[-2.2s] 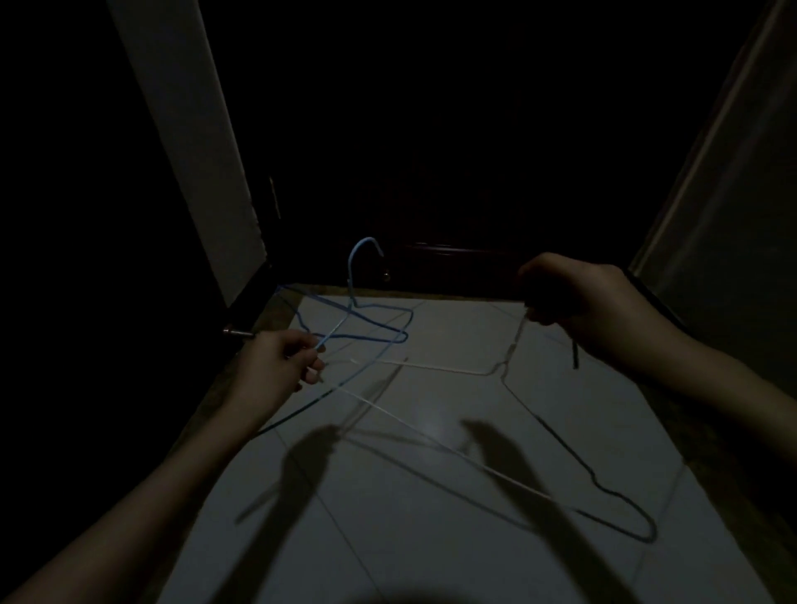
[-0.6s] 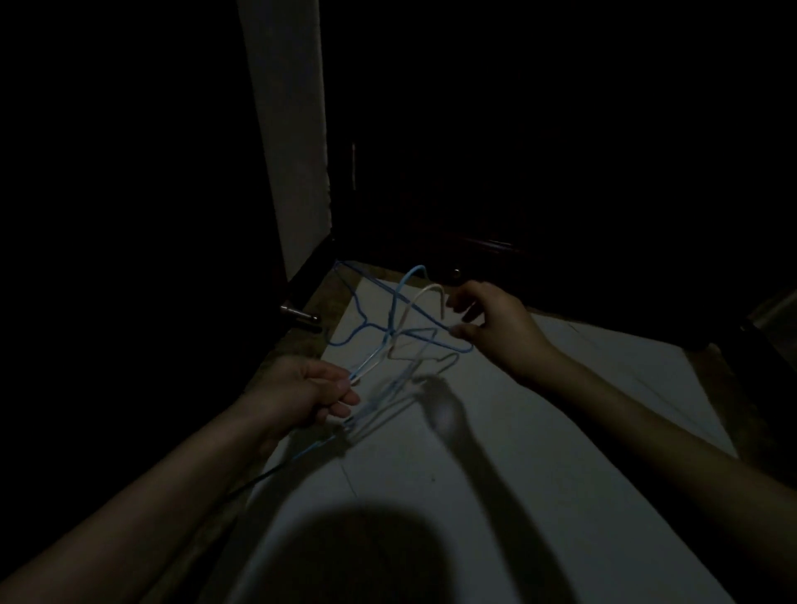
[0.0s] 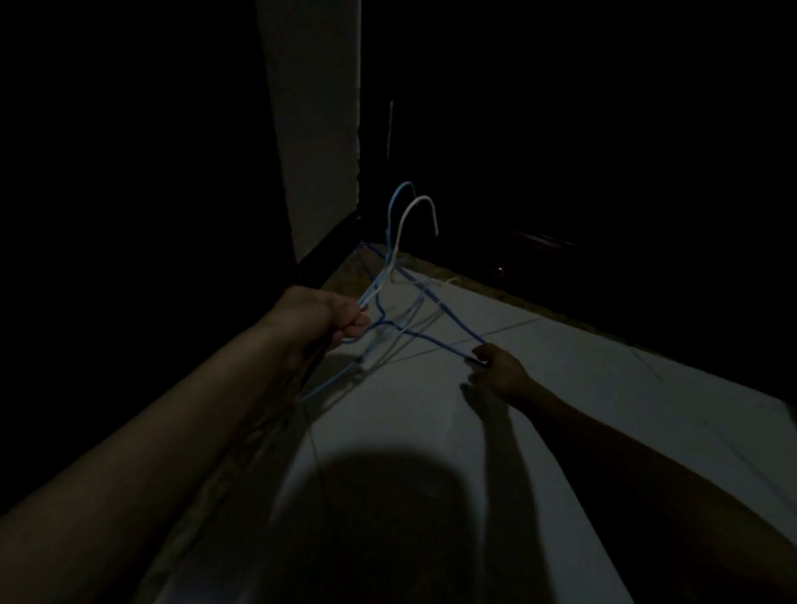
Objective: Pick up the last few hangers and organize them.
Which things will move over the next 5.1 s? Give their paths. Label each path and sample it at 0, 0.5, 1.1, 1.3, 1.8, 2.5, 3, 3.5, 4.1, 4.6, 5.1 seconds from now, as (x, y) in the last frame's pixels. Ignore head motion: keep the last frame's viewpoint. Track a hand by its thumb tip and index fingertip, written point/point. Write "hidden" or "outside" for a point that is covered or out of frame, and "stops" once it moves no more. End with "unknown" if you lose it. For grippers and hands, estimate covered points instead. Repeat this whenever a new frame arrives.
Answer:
light blue wire hanger: (374, 311) (346, 327) (304, 300) (301, 292) (276, 245) (303, 278) (298, 309) (302, 320) (298, 326) (305, 317) outside
pale pink wire hanger: (384, 318) (360, 330) (318, 304) (319, 293) (293, 254) (329, 280) (311, 309) (321, 321) (307, 326) (313, 317) outside
dark blue wire hanger: (411, 311) (402, 319) (426, 328) (431, 369) (431, 325) (401, 276) (372, 276) (395, 298) (341, 292) (345, 287) (379, 44)
left hand: (355, 309)/(364, 314) (321, 329)/(331, 329) (287, 310)/(300, 314) (284, 301)/(296, 299) (251, 232)/(265, 229) (294, 287)/(309, 290) (308, 287)/(333, 289) (297, 295)/(316, 285) (315, 298)/(330, 295) (334, 282)/(346, 264) outside
right hand: (470, 376)/(478, 350) (457, 373)/(457, 365) (478, 395)/(470, 391) (451, 444)/(447, 442) (423, 430)/(423, 417) (353, 392)/(358, 384) (295, 405)/(310, 402) (316, 405)/(335, 407) (270, 412)/(290, 416) (286, 403)/(280, 384) outside

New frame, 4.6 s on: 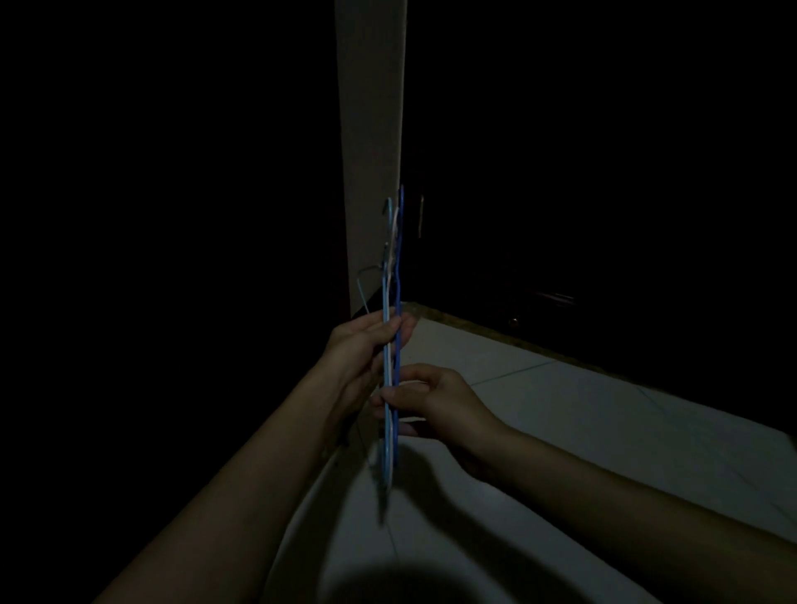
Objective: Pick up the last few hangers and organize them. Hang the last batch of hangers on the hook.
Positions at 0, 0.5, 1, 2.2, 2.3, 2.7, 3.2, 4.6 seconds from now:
light blue wire hanger: (385, 342) (418, 136) hidden hidden hidden hidden hidden hidden
pale pink wire hanger: (390, 342) (425, 136) hidden hidden hidden hidden hidden hidden
dark blue wire hanger: (397, 330) (435, 121) hidden hidden hidden hidden hidden hidden
left hand: (400, 322)/(405, 312) (446, 135)/(440, 118) unknown
right hand: (381, 389)/(373, 382) (445, 219)/(430, 207) unknown

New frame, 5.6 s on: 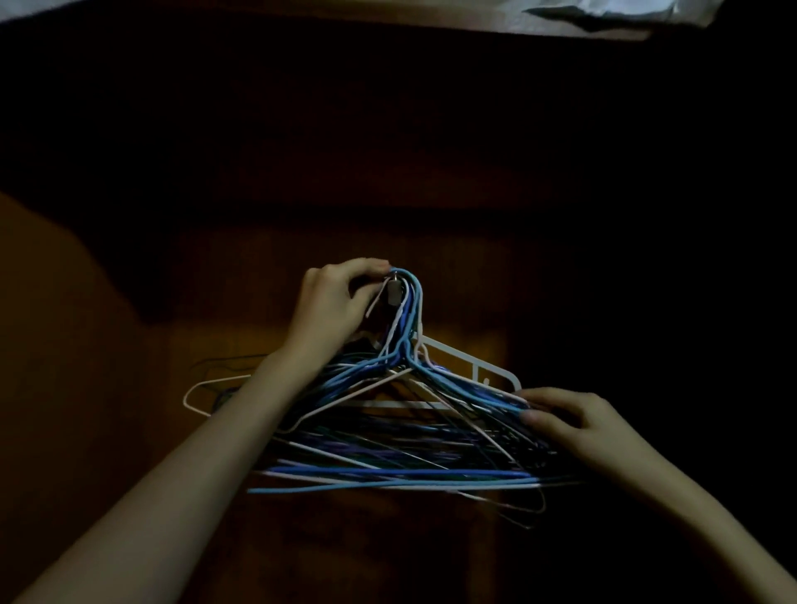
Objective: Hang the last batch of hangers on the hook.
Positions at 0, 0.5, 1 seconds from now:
left hand: (378, 282)/(384, 262) (390, 283)/(406, 252) (387, 305)/(398, 250)
right hand: (514, 407)/(501, 390) (508, 423)/(500, 377) (511, 442)/(520, 381)

